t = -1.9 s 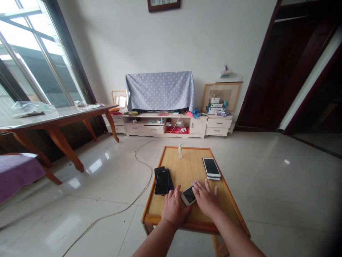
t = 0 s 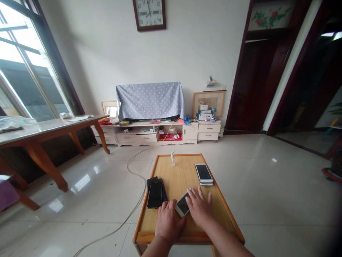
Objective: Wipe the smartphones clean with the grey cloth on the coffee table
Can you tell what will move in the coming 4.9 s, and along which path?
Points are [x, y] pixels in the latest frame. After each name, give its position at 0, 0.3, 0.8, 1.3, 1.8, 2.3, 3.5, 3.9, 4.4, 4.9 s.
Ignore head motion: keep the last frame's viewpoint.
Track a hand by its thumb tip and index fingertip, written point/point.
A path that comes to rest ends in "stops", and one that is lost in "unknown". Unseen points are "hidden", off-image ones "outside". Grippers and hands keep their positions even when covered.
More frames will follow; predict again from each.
white smartphone: [185, 203] [188, 200] [186, 203] [184, 203] [185, 193] [202, 171] stops
black smartphone: [155, 194] [155, 194] [155, 194] [155, 194] [155, 194] [155, 194] [155, 194] [155, 194] [156, 193] [166, 195]
grey cloth: [191, 191] [181, 201] [201, 198] [194, 191] [194, 191] [194, 191] [194, 191] [201, 206] [213, 214] [219, 212]
left hand: [182, 218]/[178, 203] [179, 212]/[178, 204] [179, 216]/[177, 202] [177, 216]/[175, 199] [176, 213]/[172, 196] [176, 212]/[174, 200] [174, 212]/[174, 201] [170, 208]/[167, 196] [161, 201]/[149, 192] [170, 202]/[158, 194]
right hand: [187, 197]/[187, 190] [180, 206]/[177, 198] [202, 200]/[201, 194] [188, 210]/[181, 195] [186, 199]/[185, 186] [201, 170]/[208, 169] [206, 184]/[208, 187] [203, 200]/[201, 201] [201, 204]/[202, 207] [205, 205]/[201, 202]

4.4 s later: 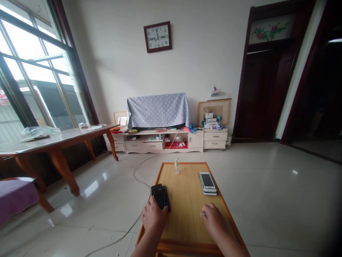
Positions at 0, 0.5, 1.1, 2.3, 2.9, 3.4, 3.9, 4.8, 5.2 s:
black smartphone: [159, 199] [169, 202] [193, 213] [188, 216] stops
grey cloth: [205, 214] [210, 213] [217, 210] [192, 206] [176, 212] [176, 207] [181, 198] [184, 191] [187, 195]
left hand: [164, 208]/[153, 198] [172, 209]/[161, 200] [190, 227]/[183, 206] [186, 231]/[179, 210] stops
right hand: [204, 213]/[205, 217] [208, 215]/[204, 211] [210, 214]/[207, 212] [199, 212]/[196, 213] [194, 218]/[194, 224] [192, 216]/[191, 220] [196, 208]/[197, 214] [196, 201]/[196, 206] [197, 207]/[196, 212]

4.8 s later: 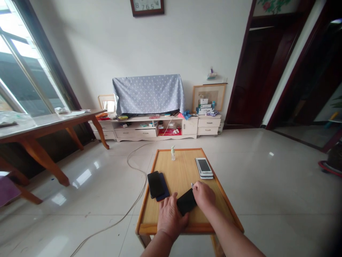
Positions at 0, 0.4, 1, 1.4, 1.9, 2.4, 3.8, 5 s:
grey cloth: [193, 186] [193, 189] [196, 195] [196, 195] [184, 209] [183, 194] [202, 191] [195, 186]
right hand: [194, 186]/[194, 191] [196, 192]/[195, 197] [199, 197]/[200, 201] [198, 195]/[200, 201] [188, 207]/[190, 210] [185, 194]/[183, 197] [197, 203]/[197, 193] [189, 198]/[187, 192]

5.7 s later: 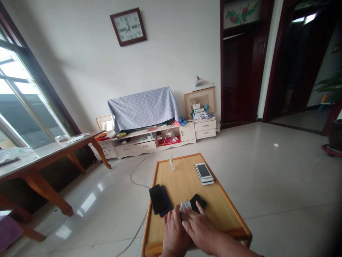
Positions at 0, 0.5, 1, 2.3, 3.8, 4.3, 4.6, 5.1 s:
black smartphone: [193, 206] [194, 208] [192, 208] [193, 207] [190, 207] [187, 206] [187, 203] [189, 201]
grey cloth: [185, 207] [191, 210] [201, 202] [193, 203] [202, 198] [198, 196] [186, 204] [188, 200]
left hand: [185, 225]/[180, 207] [188, 226]/[182, 209] [190, 227]/[183, 209] [187, 225]/[182, 209] [184, 222]/[181, 207] [183, 216]/[183, 212] [183, 215]/[184, 210] [184, 212]/[185, 207]
right hand: [186, 219]/[179, 213] [190, 226]/[185, 217] [197, 220]/[195, 211] [190, 215]/[187, 208] [199, 192]/[198, 198] [196, 189]/[196, 192] [182, 201]/[184, 205] [185, 198]/[187, 202]

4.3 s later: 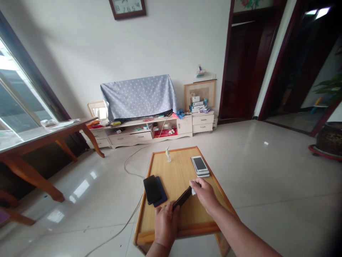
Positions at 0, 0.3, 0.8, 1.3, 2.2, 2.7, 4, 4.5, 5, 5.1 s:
black smartphone: [182, 198] [183, 195] [185, 193] [184, 194] [180, 190] [182, 189] [185, 191] stops
grey cloth: [194, 189] [182, 197] [184, 193] [186, 190] [196, 185] [194, 185] [192, 190] [200, 183] [199, 184] [194, 189]
left hand: [177, 207]/[178, 204] [177, 206]/[179, 202] [179, 205]/[180, 199] [180, 203]/[181, 199] [175, 197]/[175, 198] [178, 196]/[178, 192] [180, 197]/[178, 191] [182, 198]/[182, 191] [179, 197]/[178, 190] [178, 196]/[178, 190]
right hand: [192, 182]/[193, 184] [178, 194]/[179, 198] [181, 191]/[182, 195] [184, 187]/[184, 191] [195, 179]/[193, 181] [195, 180]/[194, 185] [189, 188]/[189, 187] [196, 181]/[195, 182] [197, 184]/[195, 178] [194, 188]/[191, 182]

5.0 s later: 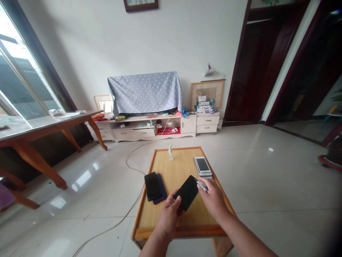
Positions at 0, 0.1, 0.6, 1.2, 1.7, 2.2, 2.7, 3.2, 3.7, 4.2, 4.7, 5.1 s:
black smartphone: [186, 193] [186, 193] [185, 191] [184, 192] [185, 193] [190, 194] [189, 199] [189, 200] [188, 204] stops
grey cloth: [202, 186] [197, 190] [190, 191] [177, 196] [185, 194] [201, 192] [203, 201] [207, 191] [197, 194] [194, 202] [189, 202] [192, 199]
left hand: [180, 196]/[179, 190] [180, 196]/[179, 190] [178, 196]/[178, 190] [179, 201]/[180, 192] [181, 205]/[181, 193] [182, 209]/[189, 198] [188, 214]/[180, 194] [185, 213]/[179, 199] [184, 218]/[182, 197] [181, 220]/[176, 198] [181, 219]/[178, 201] [180, 221]/[176, 200]
right hand: [200, 185]/[198, 179] [196, 189]/[194, 182] [190, 191]/[187, 190] [182, 199]/[175, 196] [187, 196]/[183, 192] [200, 181]/[199, 186] [198, 191]/[198, 191] [205, 189]/[204, 186] [199, 197]/[194, 194] [197, 196]/[194, 194] [187, 212]/[182, 205] [187, 212]/[184, 204]

